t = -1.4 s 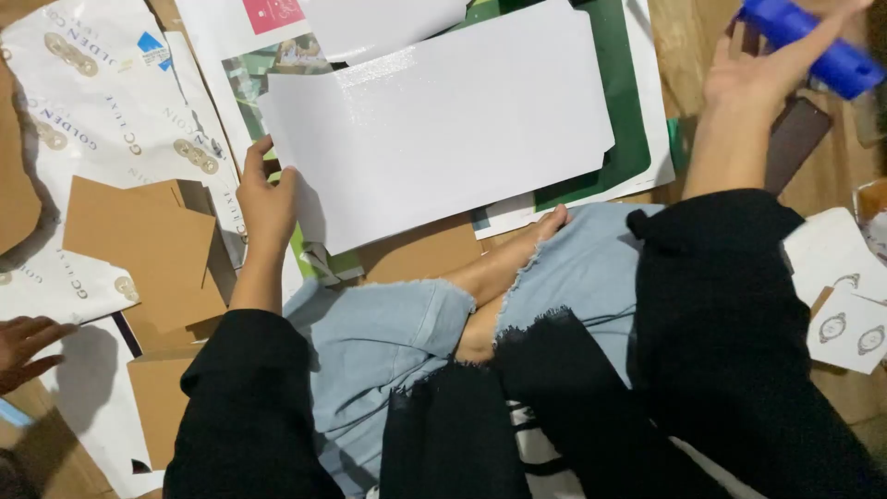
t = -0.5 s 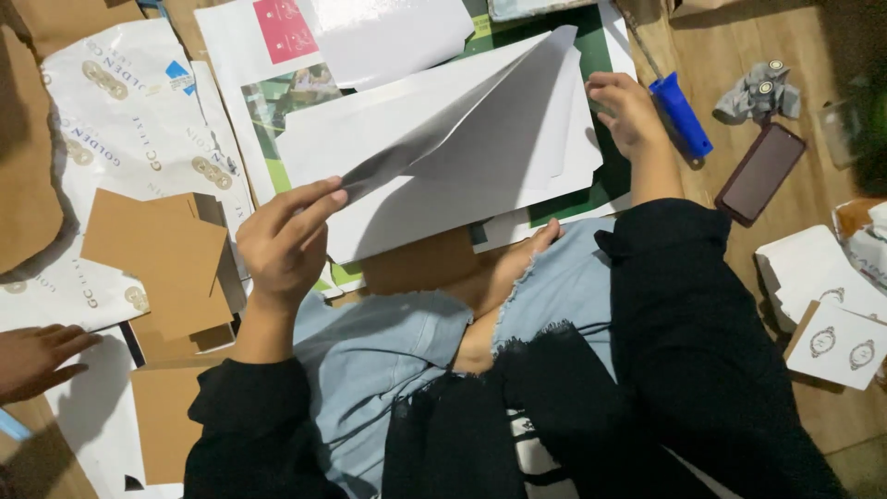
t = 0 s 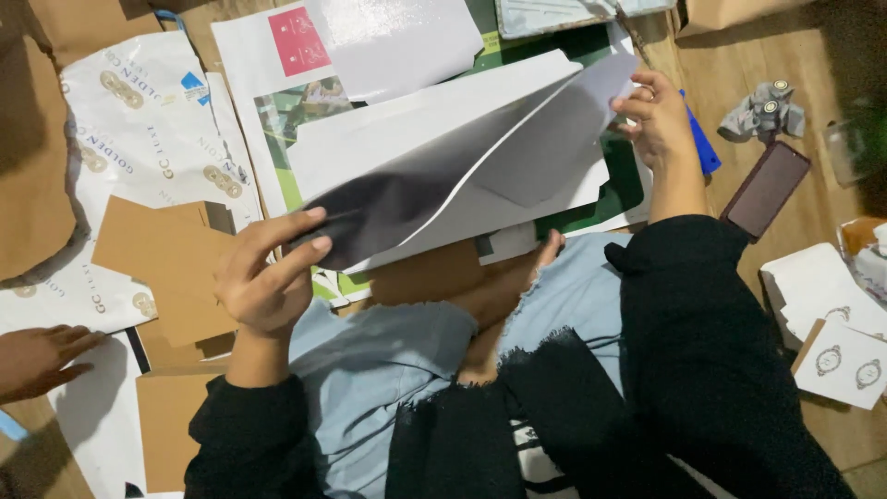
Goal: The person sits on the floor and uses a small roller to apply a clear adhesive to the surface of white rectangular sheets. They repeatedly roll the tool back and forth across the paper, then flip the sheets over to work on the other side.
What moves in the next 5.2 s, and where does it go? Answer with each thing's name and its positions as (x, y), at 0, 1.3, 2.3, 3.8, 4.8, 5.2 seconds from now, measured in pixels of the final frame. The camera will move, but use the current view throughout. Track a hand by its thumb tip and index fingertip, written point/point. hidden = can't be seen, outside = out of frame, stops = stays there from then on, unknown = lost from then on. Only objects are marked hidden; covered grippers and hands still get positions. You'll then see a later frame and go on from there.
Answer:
small paint roller with blue handle: (687, 114) (687, 114) (687, 114) (668, 116) (740, 33) outside
white sheet with notched corners: (464, 169) (427, 173) (432, 164) (172, 28) stops
left hand: (300, 239)/(322, 241) (283, 212)/(272, 191) (288, 203)/(284, 182) (194, 146)/(145, 169) (327, 225)/(325, 208) (327, 228)/(327, 211)
right hand: (609, 107)/(631, 77) (593, 104)/(596, 106) (556, 141)/(568, 105) (661, 132)/(694, 125) (775, 48)/(811, 24) (598, 25)/outside

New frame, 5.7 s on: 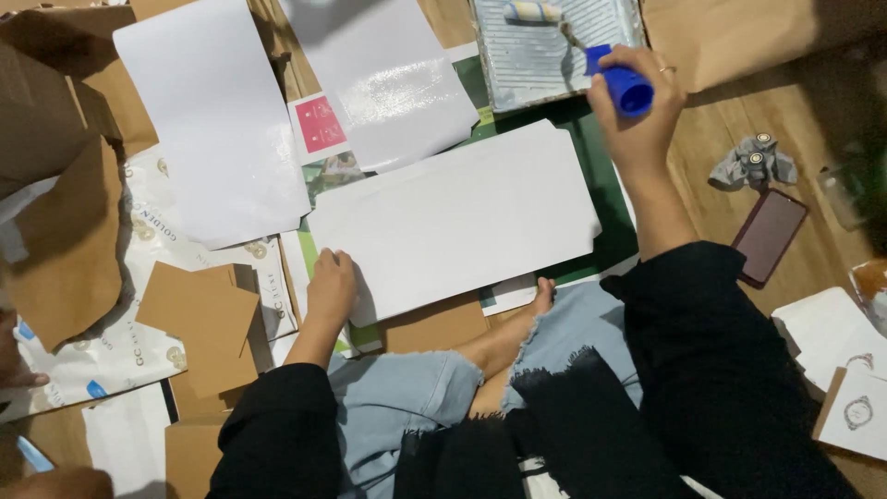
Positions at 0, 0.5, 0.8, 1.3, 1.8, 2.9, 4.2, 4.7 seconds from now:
small paint roller with blue handle: (597, 60) (600, 39) (602, 49) (574, 95) (570, 107) (486, 212) (555, 117) (759, 92)
left hand: (339, 284)/(337, 253) (341, 277)/(337, 252) (341, 276)/(336, 253) (343, 281)/(336, 253) (340, 279)/(335, 251) (333, 272)/(336, 265) (329, 282)/(336, 274) (328, 289)/(334, 275)
right hand: (598, 76)/(604, 61) (605, 55)/(609, 48) (602, 70)/(606, 64) (568, 131)/(568, 114) (566, 148)/(562, 130) (494, 153)/(516, 157) (578, 47)/(588, 70) (815, 27)/(798, 57)

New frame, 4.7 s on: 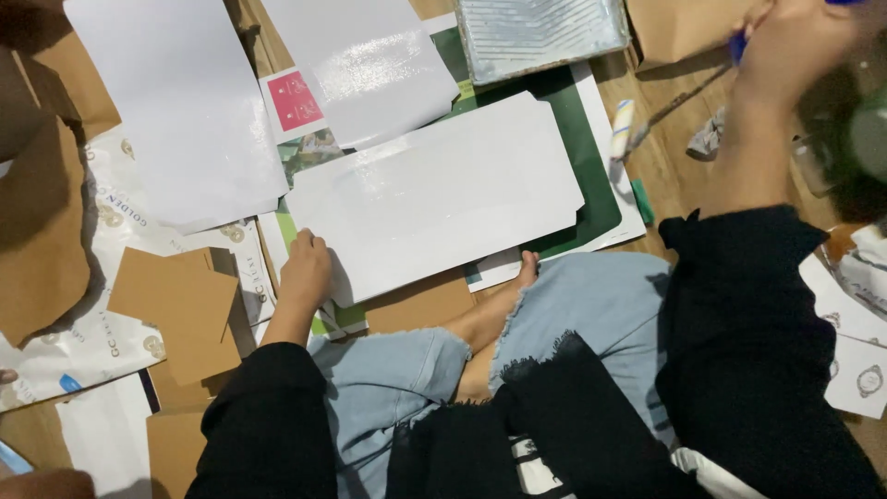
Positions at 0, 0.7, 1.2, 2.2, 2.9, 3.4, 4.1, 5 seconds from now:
small paint roller with blue handle: (739, 53) (725, 178) (661, 194) (667, 159) (765, 61) (765, 51) (774, 122) (701, 203)
left hand: (312, 270)/(318, 255) (317, 274)/(316, 245) (324, 279)/(315, 248) (329, 277)/(315, 249) (324, 271)/(315, 250) (325, 276)/(315, 246) (320, 272)/(312, 244) (321, 269)/(317, 242)
right hand: outside/(777, 15) (780, 118)/(804, 130) (703, 138)/(726, 141) (710, 99)/(725, 120) (863, 27)/(807, 38) outside/(819, 33) (858, 56)/(855, 75) (774, 139)/(793, 145)

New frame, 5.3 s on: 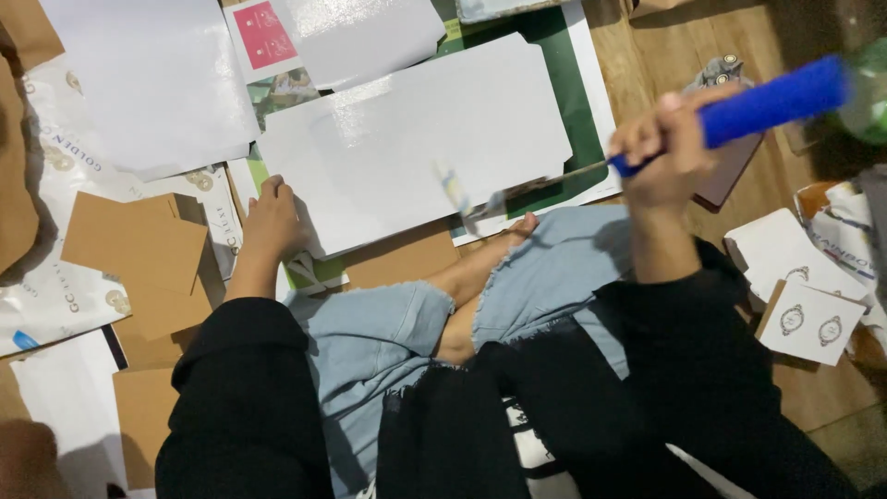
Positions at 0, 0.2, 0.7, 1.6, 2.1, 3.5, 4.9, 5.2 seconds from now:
small paint roller with blue handle: (619, 164) (700, 140) (623, 136) (358, 160) (356, 112) hidden (734, 84) (656, 95)
left hand: (294, 231)/(287, 193) (296, 220)/(289, 195) (281, 210)/(281, 187) (137, 206)/(136, 171) (179, 196)/(183, 169) (266, 167)/(279, 197) (289, 193)/(262, 197) (278, 185)/(267, 185)
right hand: (667, 102)/(681, 104) (768, 74)/(808, 50) (668, 66)/(678, 83) (354, 92)/(372, 103) (359, 41)/(381, 55) unknown

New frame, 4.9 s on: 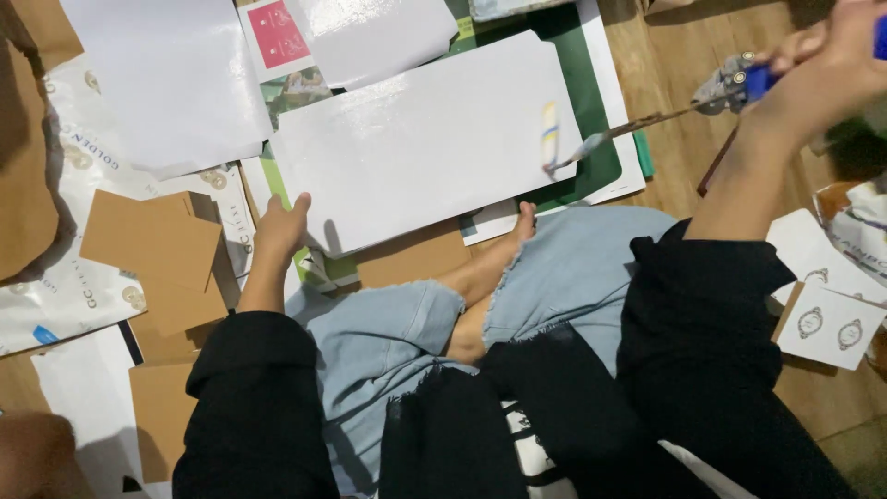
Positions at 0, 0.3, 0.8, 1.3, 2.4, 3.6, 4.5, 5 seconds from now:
small paint roller with blue handle: (754, 85) (675, 95) (732, 87) (556, 101) (735, 130) (628, 149) (547, 117) (753, 50)
left hand: (302, 194)/(275, 197) (291, 186)/(280, 186) (299, 195)/(291, 190) (307, 192)/(290, 186) (291, 193)/(281, 190) (292, 194)/(281, 192) (301, 182)/(292, 180) (291, 189)/(293, 169)
right hand: (832, 5)/(813, 41) (757, 23)/(773, 34) (818, 14)/(816, 50) (602, 45)/(622, 58) (824, 58)/(817, 89) (670, 73)/(684, 92) (597, 58)/(611, 70) (855, 59)/(821, 46)

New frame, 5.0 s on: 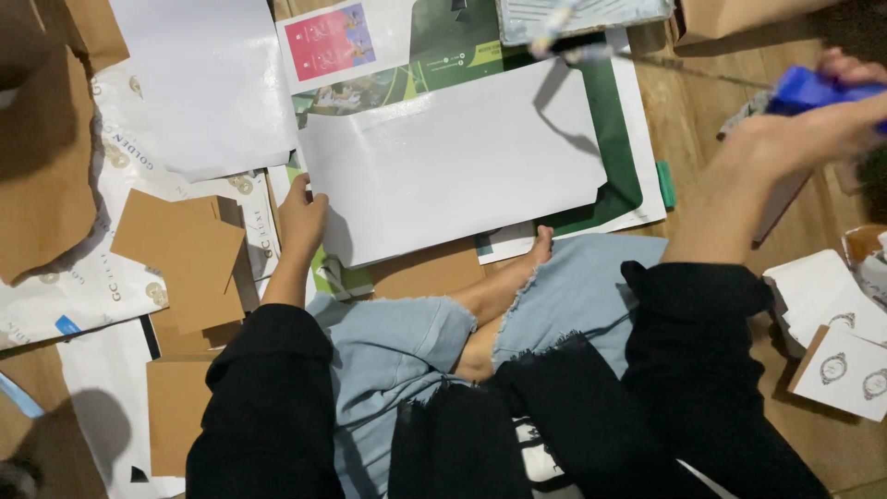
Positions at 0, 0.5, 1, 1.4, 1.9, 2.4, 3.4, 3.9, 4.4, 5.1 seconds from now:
small paint roller with blue handle: (787, 91) (652, 94) stops
white sheet with notched corners: (450, 159) (453, 165) (440, 155) (372, 141) (415, 175) (409, 170) outside (411, 9) (393, 23) (393, 23)
left hand: (315, 198)/(318, 178) (301, 195)/(304, 164) (247, 192)/(261, 177) (169, 201)/(170, 213) (272, 217)/(263, 205) (282, 243)/(258, 198) (378, 218)/(332, 176) (379, 215)/(334, 172) (380, 213)/(336, 169) (376, 220)/(328, 178)
right hand: outside/(858, 91) (661, 84)/(633, 97) (600, 113)/(601, 92) (564, 145)/(574, 88) (555, 160)/(556, 133) (547, 169)/(551, 127) (502, 68)/(534, 28) (437, 66)/(471, 73) (522, 54)/(538, 73) (715, 102)/(703, 108)

